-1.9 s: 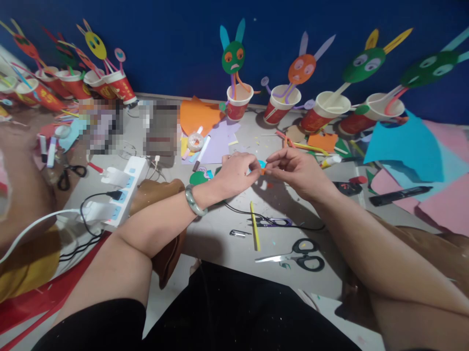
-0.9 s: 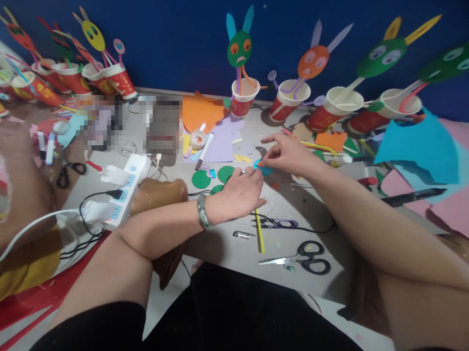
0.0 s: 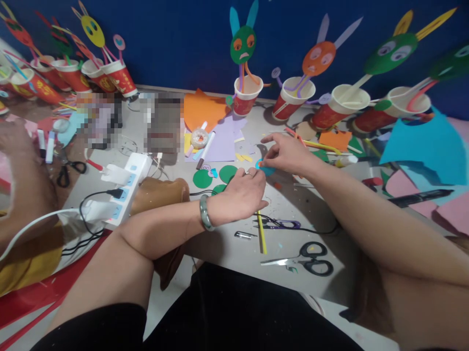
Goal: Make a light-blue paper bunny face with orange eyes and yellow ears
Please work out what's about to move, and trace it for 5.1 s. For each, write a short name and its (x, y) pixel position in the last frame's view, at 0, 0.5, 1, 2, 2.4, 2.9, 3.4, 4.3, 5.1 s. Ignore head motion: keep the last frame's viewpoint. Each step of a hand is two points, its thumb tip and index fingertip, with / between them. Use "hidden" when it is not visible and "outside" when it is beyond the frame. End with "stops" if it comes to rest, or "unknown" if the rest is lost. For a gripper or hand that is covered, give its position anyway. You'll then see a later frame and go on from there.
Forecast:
orange paper eye: (278, 185) (278, 185) (278, 185) (278, 185) (277, 182) (276, 179) (288, 178) (286, 170) (286, 160)
left hand: (266, 200)/(259, 185) (265, 201)/(259, 184) (264, 200)/(260, 183) (265, 199)/(259, 181) (265, 198)/(259, 180) (269, 188)/(265, 181) (281, 174)/(277, 187) (280, 167)/(276, 171) (271, 179)/(268, 181)
right hand: (260, 164)/(256, 145) (260, 164)/(256, 146) (270, 162)/(261, 163) (282, 179)/(280, 182) (281, 178)/(278, 181) (280, 176)/(279, 180) (289, 177)/(290, 184) (283, 170)/(288, 172) (287, 160)/(293, 165)

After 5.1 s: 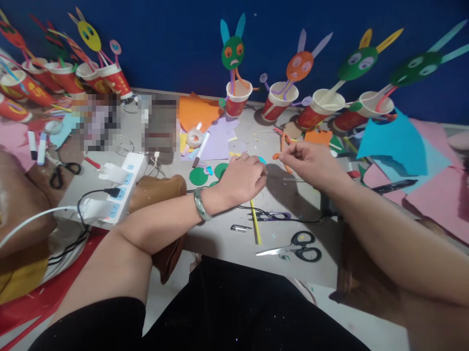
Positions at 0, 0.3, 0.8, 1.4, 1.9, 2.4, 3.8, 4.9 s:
orange paper eye: (276, 156) (264, 161) (261, 161) (260, 162) (261, 162) hidden (262, 162) (262, 162)
left hand: (263, 174)/(261, 177) (260, 189)/(254, 175) (261, 191)/(253, 173) (259, 191)/(253, 173) (258, 191)/(253, 172) (260, 189)/(260, 174) (261, 194)/(252, 171) (259, 195)/(252, 172)
right hand: (277, 156)/(282, 161) (265, 160)/(267, 163) (260, 163)/(263, 166) (259, 162)/(263, 165) (259, 163)/(265, 165) (263, 160)/(263, 163) (270, 173)/(261, 163) (269, 173)/(261, 164)

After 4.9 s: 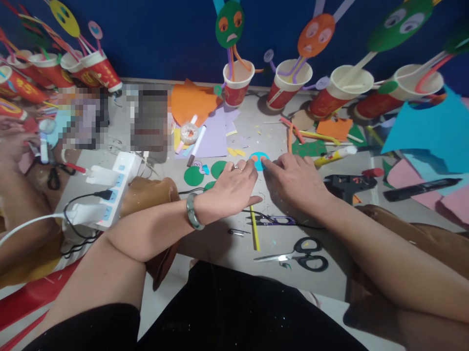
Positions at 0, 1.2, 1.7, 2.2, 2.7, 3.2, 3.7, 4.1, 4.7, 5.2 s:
light-blue paper oval: (259, 160) (259, 160) (259, 160) (259, 160) (259, 160) (259, 160) (257, 159) (263, 162) (280, 169) (280, 172)
orange paper eye: (255, 159) (255, 159) (255, 159) (255, 159) (255, 159) (255, 159) (255, 157) (258, 164) (272, 174) (271, 173)
orange paper eye: (264, 159) (264, 159) (264, 159) (264, 159) (264, 159) (264, 159) (263, 159) (269, 161) (283, 164) (286, 167)
left hand: (259, 196)/(253, 170) (260, 198)/(253, 173) (261, 198)/(250, 174) (261, 198)/(255, 171) (263, 196)/(257, 168) (243, 161)/(244, 157) (243, 164)/(248, 154) (258, 173)/(260, 157) (276, 176)/(267, 176) (276, 145)/(265, 172)
right hand: (271, 172)/(263, 160) (272, 172)/(264, 160) (276, 176)/(270, 169) (270, 173)/(263, 161) (270, 171)/(265, 160) (275, 169)/(272, 164) (262, 164)/(263, 160) (265, 167)/(268, 157) (283, 173)/(289, 144) (278, 177)/(284, 150)

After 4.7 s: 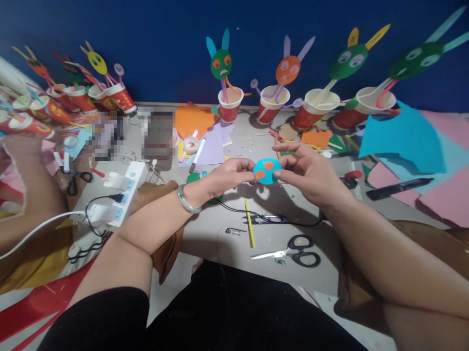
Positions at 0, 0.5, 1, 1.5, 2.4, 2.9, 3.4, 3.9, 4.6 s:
left hand: (264, 177)/(257, 178) (261, 151)/(255, 174) (272, 174)/(256, 179) (275, 170)/(256, 176) (272, 172)/(256, 177) (272, 172)/(257, 178) (270, 172)/(257, 177) (269, 170)/(255, 176) (263, 168)/(252, 177)
right hand: (269, 173)/(273, 151) (265, 177)/(269, 155) (264, 179)/(268, 156) (260, 180)/(266, 158) (261, 171)/(270, 176) (260, 172)/(269, 177) (259, 172)/(269, 177) (257, 175)/(266, 177) (263, 169)/(272, 174)

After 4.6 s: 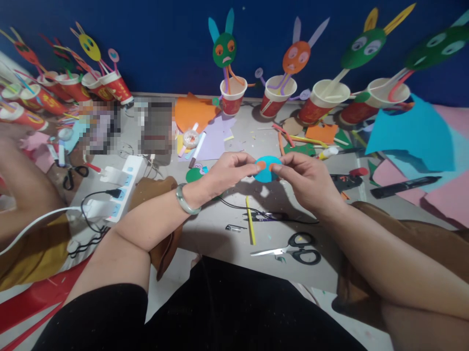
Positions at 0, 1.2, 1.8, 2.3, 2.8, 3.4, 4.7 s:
light-blue paper oval: (267, 169) (272, 164) (271, 172) (269, 174) (265, 164) (259, 151) (266, 163)
orange paper eye: (262, 166) (266, 170) (271, 180) (272, 181) (267, 173) (260, 160) (269, 171)
orange paper eye: (273, 168) (271, 158) (265, 169) (264, 170) (258, 164) (250, 153) (256, 164)
black-handled scissors: (287, 250) (287, 250) (287, 250) (287, 250) (287, 250) (287, 254) (299, 198)
left hand: (267, 164)/(255, 173) (275, 166)/(258, 172) (286, 185)/(276, 181) (282, 183)/(274, 183) (277, 175)/(266, 173) (270, 164)/(256, 162) (277, 178)/(264, 177)
right hand: (266, 165)/(275, 170) (273, 163)/(280, 166) (274, 165)/(279, 166) (275, 166)/(274, 159) (279, 160)/(287, 148) (303, 239)/(298, 239) (306, 211)/(330, 213)

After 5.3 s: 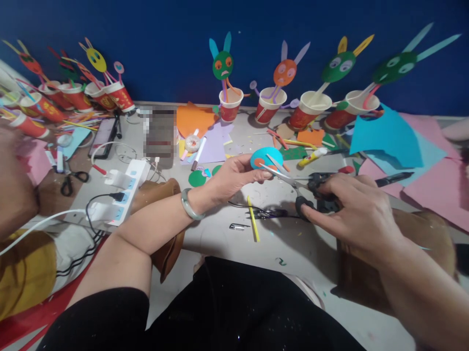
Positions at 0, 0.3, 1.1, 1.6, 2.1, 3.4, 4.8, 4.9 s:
light-blue paper oval: (267, 160) (267, 159) (267, 160) (268, 161) (269, 163) (272, 168) (269, 166) (265, 165)
orange paper eye: (259, 162) (259, 161) (259, 163) (260, 164) (261, 166) (265, 169) (262, 164) (259, 162)
black-handled scissors: (294, 182) (294, 182) (293, 185) (296, 189) (298, 189) (307, 192) (355, 205) (314, 239)
left hand: (279, 172)/(269, 173) (278, 171)/(267, 174) (277, 173)/(271, 173) (278, 175)/(272, 174) (280, 176)/(271, 178) (284, 184)/(273, 182) (279, 176)/(270, 176) (272, 170)/(267, 174)
right hand: (303, 199)/(321, 199) (302, 199)/(320, 200) (300, 200)/(318, 203) (302, 200)/(318, 204) (305, 202)/(323, 205) (316, 203)/(339, 207) (320, 204)/(358, 205) (314, 211)/(354, 210)

